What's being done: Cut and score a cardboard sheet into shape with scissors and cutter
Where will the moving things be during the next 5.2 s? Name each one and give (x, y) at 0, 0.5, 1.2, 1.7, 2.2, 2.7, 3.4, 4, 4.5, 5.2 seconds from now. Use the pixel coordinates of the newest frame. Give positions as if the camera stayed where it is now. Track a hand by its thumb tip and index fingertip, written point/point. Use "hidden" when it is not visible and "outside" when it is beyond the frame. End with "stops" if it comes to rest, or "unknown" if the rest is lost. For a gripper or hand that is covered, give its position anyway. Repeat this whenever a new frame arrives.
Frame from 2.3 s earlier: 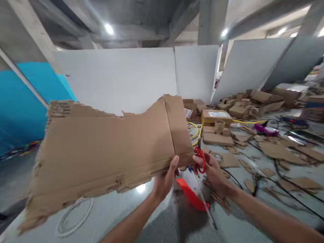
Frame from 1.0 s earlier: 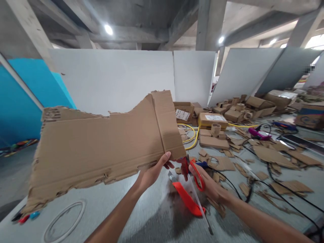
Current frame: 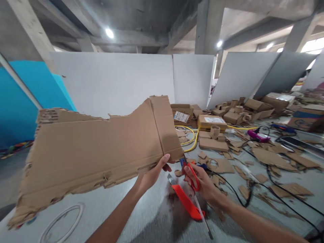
left hand: (167, 154)/(172, 164) (170, 156)/(173, 169) (171, 157)/(172, 173) (170, 157)/(174, 169) (173, 159)/(175, 172) (173, 159)/(176, 171) (170, 159)/(173, 171) (171, 157)/(174, 168) (169, 157)/(172, 171) (172, 157)/(175, 169)
right hand: (185, 167)/(184, 175) (190, 163)/(184, 178) (189, 163)/(186, 178) (186, 166)/(181, 178) (191, 164)/(183, 176) (188, 167)/(183, 178) (190, 167)/(188, 181) (191, 165)/(193, 181) (189, 166)/(189, 178) (190, 163)/(189, 177)

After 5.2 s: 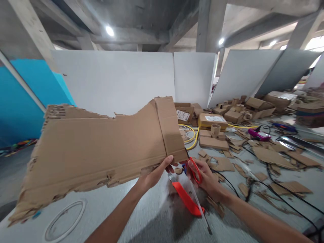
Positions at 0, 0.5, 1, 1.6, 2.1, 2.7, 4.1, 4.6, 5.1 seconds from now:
large torn cardboard sheet: (110, 148) (116, 151) (110, 148) (113, 149) (111, 149) (117, 149) (116, 148) (115, 149) (117, 151)
red-handled scissors: (193, 169) (200, 163) (197, 165) (198, 167) (196, 167) (200, 167) (196, 165) stops
left hand: (173, 155)/(175, 167) (179, 161)/(180, 174) (174, 156)/(178, 167) (175, 157)/(178, 170) (177, 157)/(178, 170) (179, 163)/(182, 176) (178, 157)/(178, 171) (176, 158)/(178, 171) (179, 161)/(181, 172)
right hand: (190, 161)/(189, 175) (195, 154)/(192, 170) (194, 159)/(191, 175) (193, 160)/(194, 171) (192, 159)/(193, 172) (194, 157)/(193, 173) (193, 159)/(193, 172) (190, 156)/(192, 171) (192, 155)/(192, 170)

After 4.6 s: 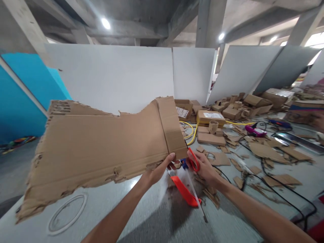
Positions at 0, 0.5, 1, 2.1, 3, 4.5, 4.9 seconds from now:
large torn cardboard sheet: (115, 144) (118, 146) (115, 143) (118, 141) (119, 144) (108, 139) (95, 137)
red-handled scissors: (192, 159) (194, 158) (191, 161) (194, 160) (194, 161) hidden (186, 163)
left hand: (175, 153)/(177, 165) (178, 156)/(180, 167) (172, 150)/(174, 160) (175, 153)/(177, 165) (178, 154)/(179, 167) (170, 147)/(173, 158) (162, 141)/(167, 151)

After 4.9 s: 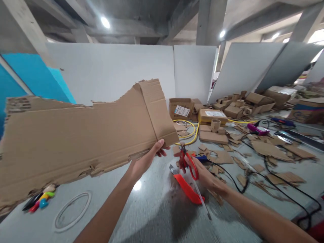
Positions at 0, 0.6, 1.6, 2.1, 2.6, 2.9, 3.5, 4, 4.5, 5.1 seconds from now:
large torn cardboard sheet: (94, 136) (101, 137) (101, 138) (103, 139) (103, 139) (104, 140) (106, 138) stops
red-handled scissors: (188, 163) (188, 168) (188, 169) (192, 167) (190, 168) (191, 169) (193, 169) (194, 169) (194, 167) (192, 168)
left hand: (163, 140)/(167, 151) (166, 147)/(169, 158) (166, 147)/(170, 158) (168, 149)/(171, 160) (168, 148)/(172, 160) (169, 149)/(172, 161) (170, 151)/(173, 163) stops
right hand: (185, 155)/(179, 165) (184, 161)/(183, 173) (183, 161)/(182, 170) (188, 156)/(179, 169) (187, 158)/(181, 171) (187, 157)/(183, 173) (187, 159)/(184, 173) (191, 160)/(187, 176) (193, 158)/(192, 173) (189, 160)/(184, 173)

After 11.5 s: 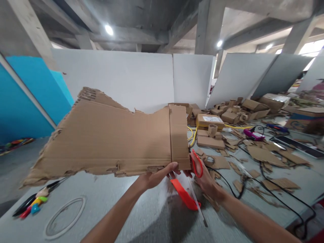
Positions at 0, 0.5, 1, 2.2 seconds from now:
large torn cardboard sheet: (122, 141) (119, 141) (115, 138) (117, 140)
left hand: (177, 162)/(177, 174) (177, 160)/(178, 171) (174, 156)/(177, 168) (176, 161)/(175, 174)

